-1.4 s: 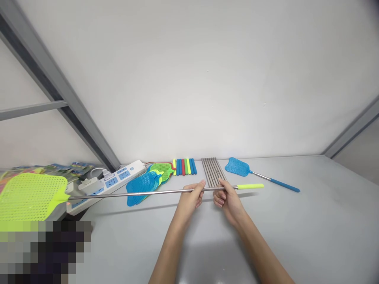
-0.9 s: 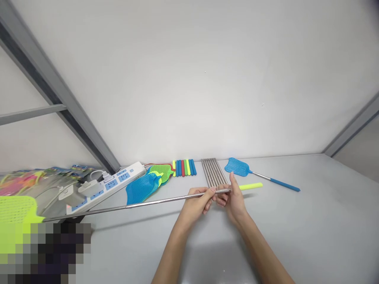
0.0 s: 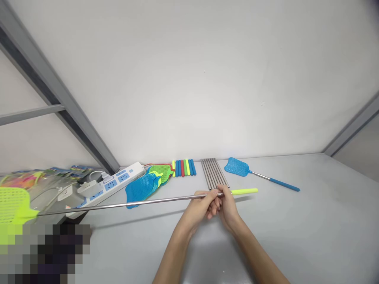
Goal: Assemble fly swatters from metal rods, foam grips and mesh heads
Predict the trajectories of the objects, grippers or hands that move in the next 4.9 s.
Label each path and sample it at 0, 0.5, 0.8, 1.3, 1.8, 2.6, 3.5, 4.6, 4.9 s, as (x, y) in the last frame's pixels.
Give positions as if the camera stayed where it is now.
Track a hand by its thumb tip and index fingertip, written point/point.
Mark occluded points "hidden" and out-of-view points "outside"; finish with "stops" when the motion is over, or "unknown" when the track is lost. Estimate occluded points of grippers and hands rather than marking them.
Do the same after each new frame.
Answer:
neon yellow fly swatter with telescopic metal rod: (146, 203) (150, 198) (148, 203) (158, 196) (156, 198) (157, 196) (156, 194) (166, 191) (161, 193)
left hand: (217, 188)/(217, 208) (211, 185)/(219, 207) (205, 181)/(220, 207) (200, 179)/(209, 204) (195, 178)/(206, 203) (192, 179)/(201, 203) (187, 176)/(204, 200) (181, 175)/(192, 190) (175, 177)/(182, 197)
right hand: (217, 185)/(218, 206) (213, 188)/(221, 206) (215, 189)/(223, 205) (214, 187)/(225, 199) (218, 185)/(229, 194) (222, 185)/(233, 193) (227, 181)/(237, 193) (237, 176)/(241, 188) (233, 180)/(236, 189)

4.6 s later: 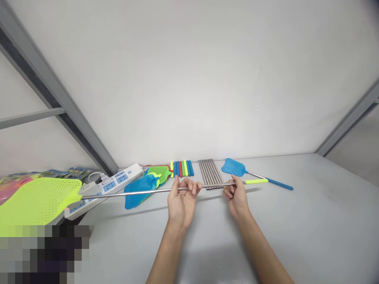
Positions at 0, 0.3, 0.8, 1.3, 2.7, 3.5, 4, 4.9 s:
neon yellow fly swatter with telescopic metal rod: (165, 190) (160, 193) (162, 194) (160, 192) (163, 190) (159, 191) (159, 191) (155, 197)
left hand: (179, 175)/(189, 189) (173, 176)/(180, 196) (170, 178)/(176, 196) (170, 178)/(173, 195) (165, 177)/(169, 195) (160, 176)/(167, 195) (164, 176)/(163, 195) (175, 176)/(186, 195)
right hand: (232, 176)/(236, 188) (229, 180)/(232, 188) (231, 179)/(233, 186) (233, 179)/(236, 186) (232, 181)/(234, 184) (235, 180)/(238, 184) (239, 178)/(242, 187) (241, 182)/(240, 189)

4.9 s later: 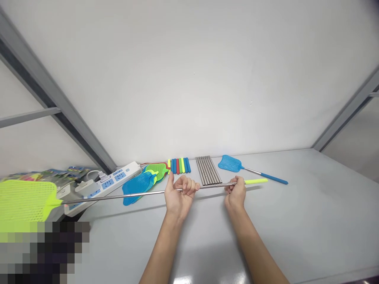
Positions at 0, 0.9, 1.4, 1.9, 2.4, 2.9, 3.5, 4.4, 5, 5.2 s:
neon yellow fly swatter with telescopic metal rod: (153, 193) (147, 192) (149, 191) (148, 191) (150, 190) (157, 189) (158, 191) (161, 192) (173, 193) (176, 192)
left hand: (172, 172)/(182, 190) (163, 172)/(174, 190) (161, 171)/(169, 190) (162, 172)/(166, 190) (164, 171)/(170, 187) (166, 171)/(174, 185) (169, 172)/(176, 187) (169, 174)/(177, 189) (188, 177)/(196, 190) (191, 177)/(198, 184)
right hand: (237, 177)/(236, 184) (238, 177)/(238, 184) (244, 176)/(245, 183) (246, 176)/(247, 183) (249, 176)/(249, 184) (246, 174)/(245, 184) (248, 173)/(245, 183) (247, 173)/(245, 183) (205, 182)/(206, 194) (212, 177)/(212, 186)

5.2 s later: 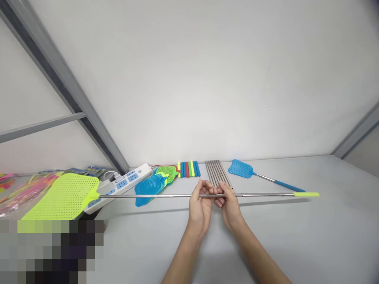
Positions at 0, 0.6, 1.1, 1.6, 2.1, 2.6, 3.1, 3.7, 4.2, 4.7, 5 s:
neon yellow fly swatter with telescopic metal rod: (186, 196) (220, 192) (220, 191) (244, 188) (241, 193) (243, 195) (239, 194) (244, 196) (250, 194) (251, 195) (244, 192)
left hand: (201, 181)/(209, 188) (188, 181)/(193, 183) (202, 182)/(209, 186) (167, 180)/(177, 176) (161, 182)/(172, 179) (164, 189)/(175, 188) (167, 195)/(178, 193) (177, 197)/(188, 194) (182, 194)/(191, 192) (186, 194)/(195, 194) (186, 194)/(195, 194)
right hand: (223, 182)/(222, 191) (236, 176)/(232, 184) (215, 186)/(211, 190) (226, 178)/(220, 182) (223, 182)/(217, 188) (219, 191)/(218, 202) (221, 191)/(219, 203) (220, 192)/(218, 206) (222, 191)/(220, 205) (222, 191)/(218, 209) (218, 189)/(213, 207)

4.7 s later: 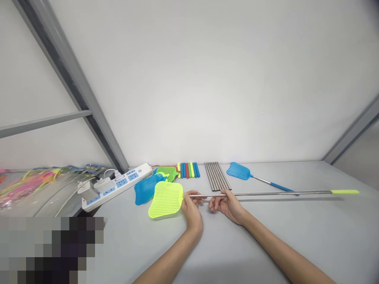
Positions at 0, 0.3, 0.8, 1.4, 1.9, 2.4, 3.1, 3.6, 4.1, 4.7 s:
neon yellow fly swatter with telescopic metal rod: (249, 194) (242, 192) (234, 189) (239, 192) (241, 191) (241, 191) (249, 188) (250, 188) (254, 193) (252, 196)
left hand: (187, 192)/(195, 192) (187, 193)/(196, 193) (181, 195)/(191, 194) (188, 193)/(199, 194) (193, 194)/(205, 193) (196, 193)/(207, 192) (191, 192)/(201, 191) (191, 192)/(194, 186) (193, 193)/(196, 186) (189, 191)/(194, 186)
right hand: (221, 190)/(217, 207) (217, 188)/(213, 205) (209, 188)/(206, 204) (211, 188)/(207, 205) (211, 188)/(206, 206) (212, 187)/(204, 205) (230, 181)/(230, 192) (223, 182)/(226, 196) (220, 184)/(220, 201) (214, 187)/(214, 203)

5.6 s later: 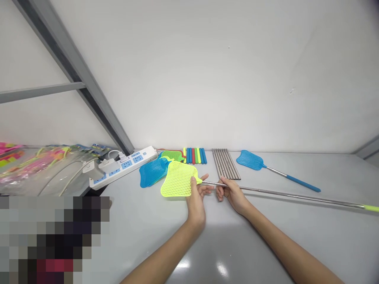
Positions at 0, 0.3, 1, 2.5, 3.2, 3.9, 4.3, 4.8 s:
neon yellow fly swatter with telescopic metal rod: (269, 192) (268, 195) (265, 197) (262, 192) (262, 191) (260, 193) (260, 193) (263, 190)
left hand: (195, 178)/(201, 175) (194, 177)/(198, 172) (192, 175)/(195, 177) (191, 187)/(199, 181) (190, 184)/(201, 180) (193, 178)/(197, 180) (185, 179)/(198, 180) (187, 177)/(195, 172)
right hand: (223, 177)/(223, 194) (222, 177)/(222, 196) (219, 179)/(218, 200) (221, 178)/(220, 196) (221, 177)/(222, 194) (220, 179)/(218, 199) (220, 179)/(219, 198) (231, 175)/(232, 190)

